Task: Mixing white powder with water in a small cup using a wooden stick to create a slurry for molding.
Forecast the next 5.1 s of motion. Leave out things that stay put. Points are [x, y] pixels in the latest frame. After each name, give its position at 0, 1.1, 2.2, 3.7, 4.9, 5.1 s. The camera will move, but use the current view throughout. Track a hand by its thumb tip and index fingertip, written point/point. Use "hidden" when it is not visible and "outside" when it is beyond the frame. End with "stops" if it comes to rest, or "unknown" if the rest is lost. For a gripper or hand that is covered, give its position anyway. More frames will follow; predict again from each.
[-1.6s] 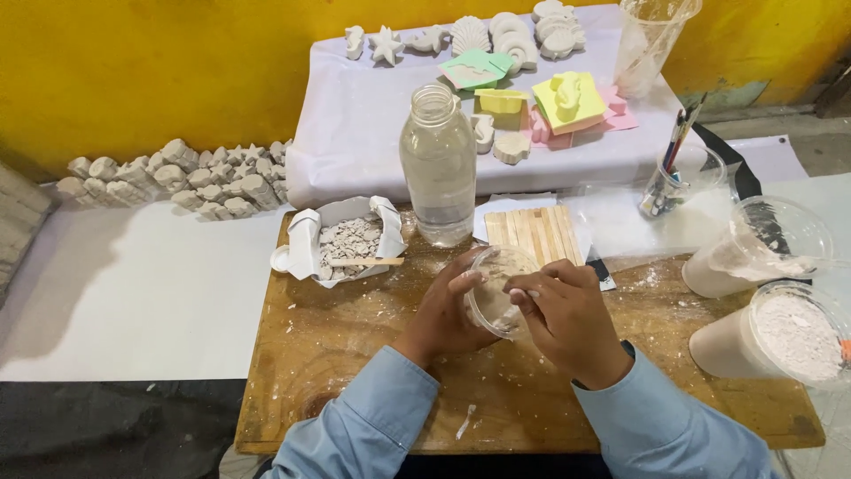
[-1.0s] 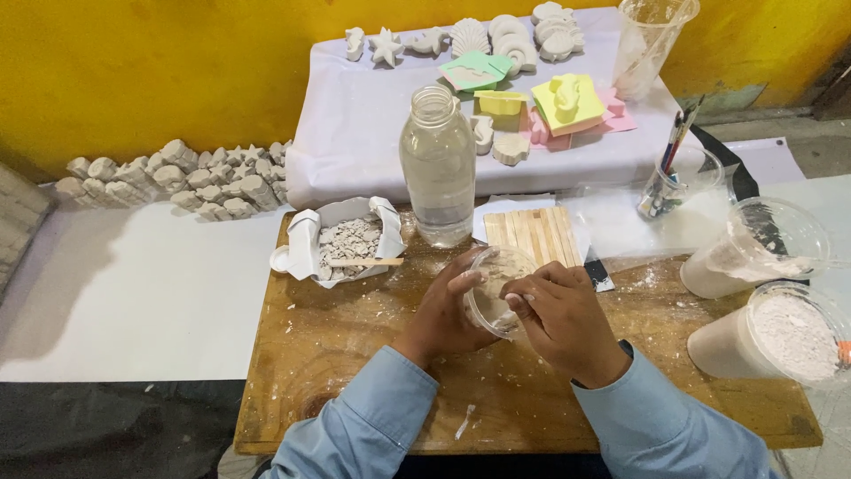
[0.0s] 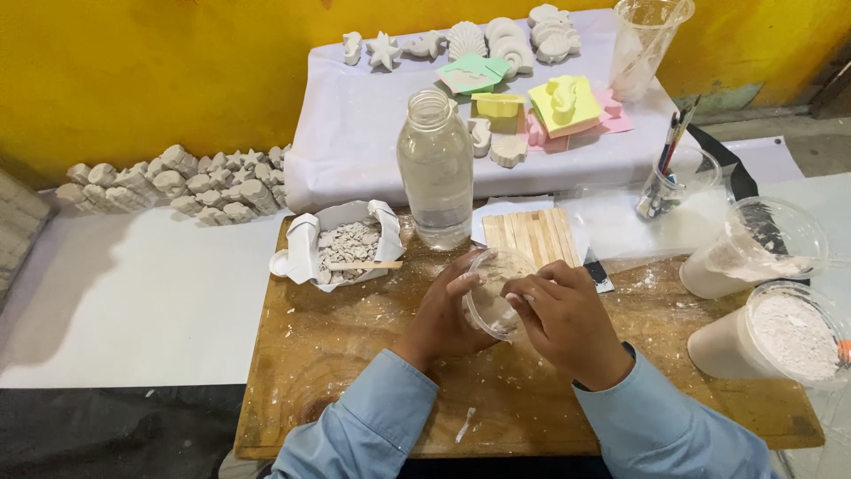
right hand: [512, 297]/[509, 294] [501, 313]/[497, 311] [501, 326]/[491, 316] [521, 312]/[511, 301] [515, 304]/[495, 297] [498, 316]/[486, 303]

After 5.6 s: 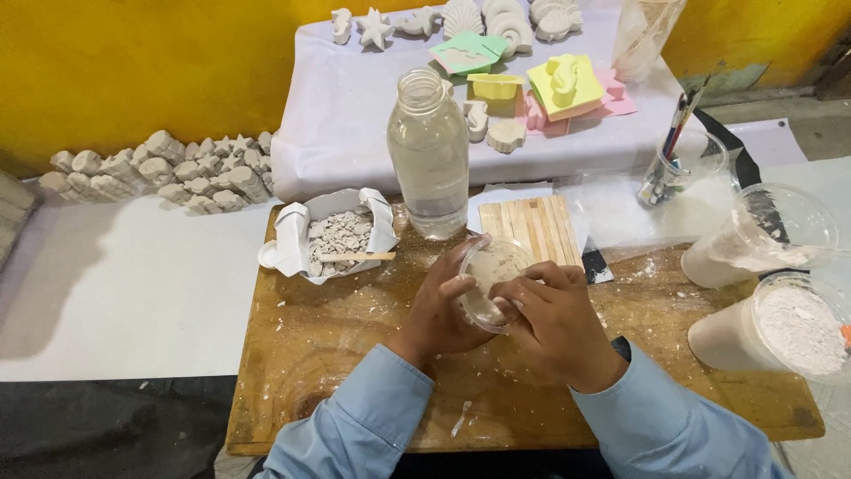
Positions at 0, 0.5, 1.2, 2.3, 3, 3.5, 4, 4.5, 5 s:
left hand: [514, 322]/[477, 286] [515, 317]/[477, 285] [514, 317]/[478, 284] [514, 319]/[478, 285] [512, 317]/[476, 283] [515, 313]/[474, 283] [502, 309]/[449, 285] [503, 297]/[460, 283] [508, 303]/[465, 279]
right hand: [497, 301]/[494, 297] [503, 295]/[500, 295] [510, 291]/[497, 285] [508, 290]/[500, 287] [516, 285]/[504, 286] [504, 295]/[495, 296] [558, 298]/[533, 288] [502, 287]/[488, 281] [496, 294]/[489, 287]

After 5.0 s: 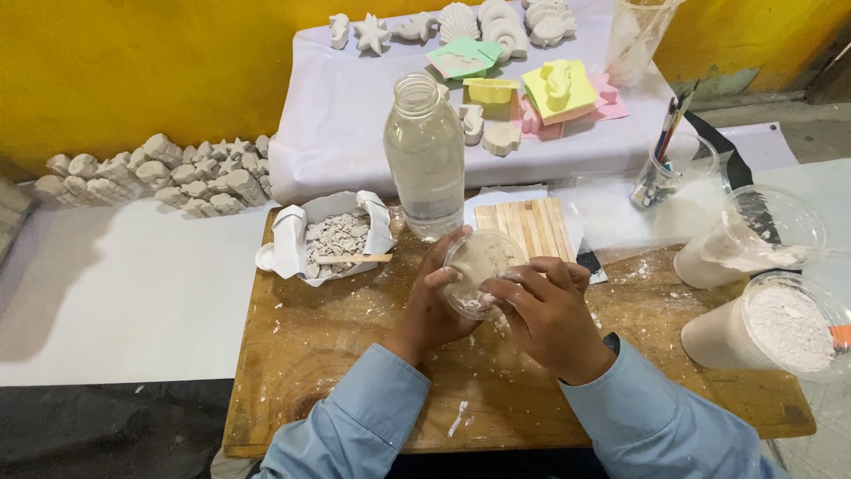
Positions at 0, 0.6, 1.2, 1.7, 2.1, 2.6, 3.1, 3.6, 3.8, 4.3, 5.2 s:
small clear plastic mixing cup: [481, 274] [481, 272] [483, 284] [485, 278] [487, 284] [490, 289] [483, 287] [491, 278] [494, 278] [494, 275] [491, 271]
left hand: [504, 304]/[461, 280] [502, 302]/[458, 279] [509, 319]/[459, 280] [505, 320]/[458, 276] [510, 325]/[464, 283] [510, 329]/[467, 285] [506, 324]/[457, 283] [508, 304]/[474, 280] [509, 305]/[478, 276] [505, 301]/[478, 273] [503, 300]/[477, 268]
right hand: [492, 295]/[485, 288] [492, 287]/[481, 276] [499, 294]/[499, 285] [488, 295]/[485, 289] [499, 296]/[493, 288] [491, 301]/[486, 294] [509, 298]/[501, 290] [497, 289]/[490, 279] [501, 285]/[495, 274] [509, 275]/[497, 270] [501, 281]/[490, 281]

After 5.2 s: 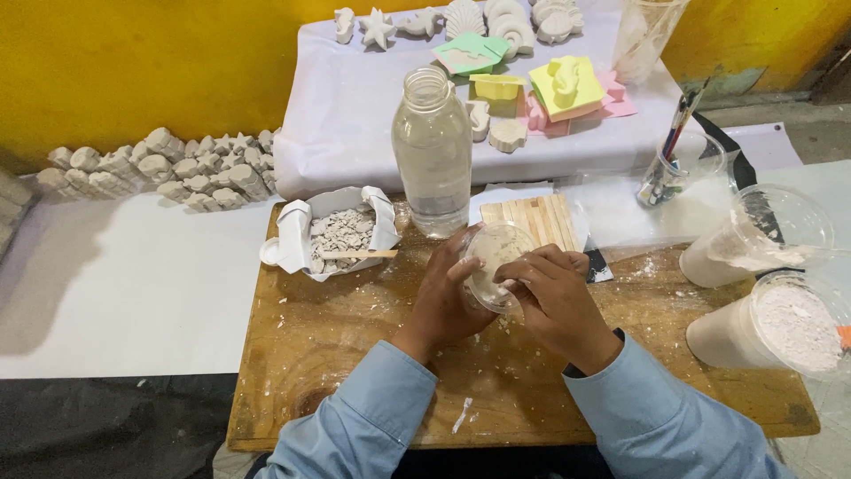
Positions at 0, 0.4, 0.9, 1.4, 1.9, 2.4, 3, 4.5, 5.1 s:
small clear plastic mixing cup: [497, 267] [499, 266] [498, 265] [498, 261] [496, 258] [496, 253] [494, 248] [492, 248] [488, 275]
clear plastic stirring spoon: hidden hidden hidden [532, 261] [553, 255] [555, 252] [513, 273] [523, 280] [504, 284]
left hand: [508, 297]/[483, 264] [507, 296]/[481, 261] [508, 295]/[480, 261] [506, 293]/[479, 258] [488, 296]/[482, 252] [490, 295]/[490, 254] [482, 291]/[494, 257] [471, 278]/[479, 271] [509, 307]/[467, 279]
right hand: [507, 278]/[496, 278] [513, 275]/[498, 273] [512, 273]/[501, 271] [562, 253]/[532, 261] [612, 248]/[570, 255] [620, 234]/[579, 248] [532, 262]/[511, 271] [563, 260]/[523, 268] [505, 280]/[506, 275]

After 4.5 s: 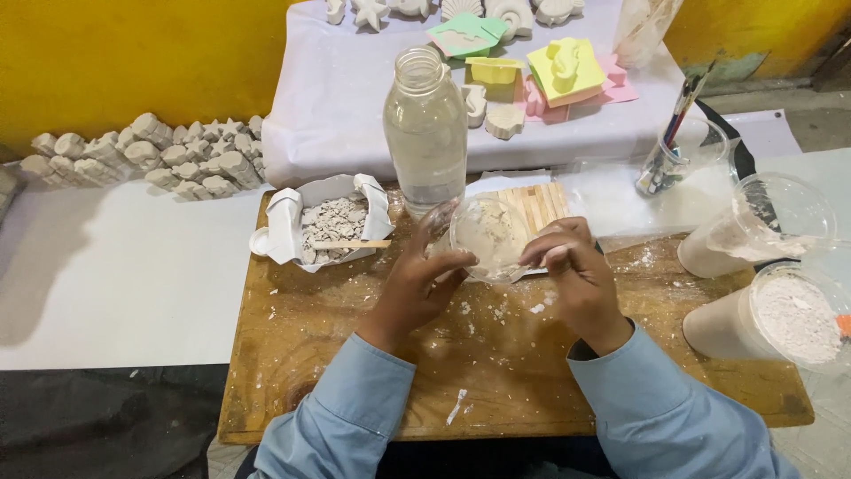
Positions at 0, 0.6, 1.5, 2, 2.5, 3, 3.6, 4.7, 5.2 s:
small clear plastic mixing cup: [487, 238] [483, 266] [477, 255] [495, 277] [668, 277] [672, 287] stops
clear plastic stirring spoon: [519, 271] [499, 275] [500, 279] [507, 259] [682, 256] [681, 262] [681, 264] [702, 255] [698, 256]
clear plastic powder spoon: [815, 241] [815, 241] [815, 241] [815, 241] [822, 217] [811, 220] [845, 213] outside [815, 223]
left hand: [465, 269]/[473, 262] [504, 299]/[461, 271] [496, 294]/[450, 257] [520, 318]/[466, 263] [680, 329]/[638, 246] [665, 334]/[645, 268] [665, 336]/[638, 257] stops
right hand: [560, 251]/[519, 259] [500, 271]/[501, 266] [497, 284]/[511, 230] outside outside/[840, 201] outside/[842, 210] outside outside outside/[843, 214]

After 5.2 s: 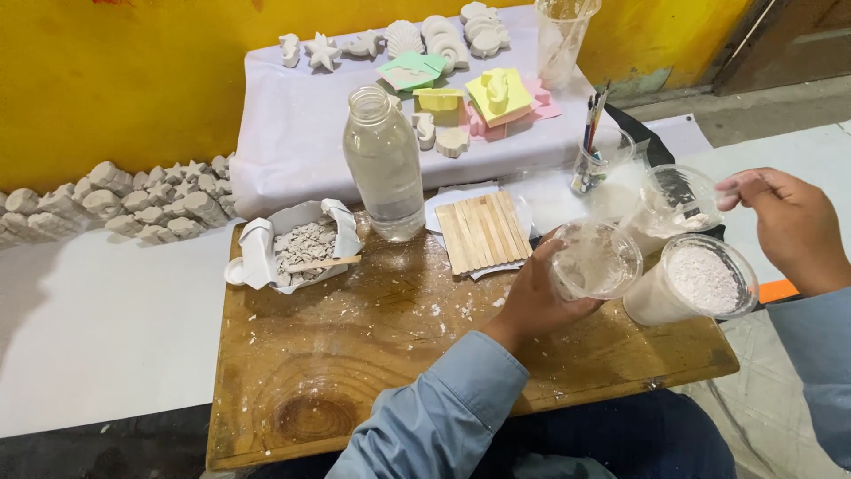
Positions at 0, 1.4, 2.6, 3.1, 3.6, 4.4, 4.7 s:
clear plastic powder spoon: [701, 202] [726, 189] hidden [681, 206] [727, 193] [660, 262] [749, 183]
left hand: [600, 303]/[568, 243] [599, 305]/[571, 241] [604, 324]/[569, 261] [604, 309]/[568, 250] [602, 306]/[568, 248] stops
right hand: [750, 174]/[718, 192] [806, 170]/[770, 179] unknown

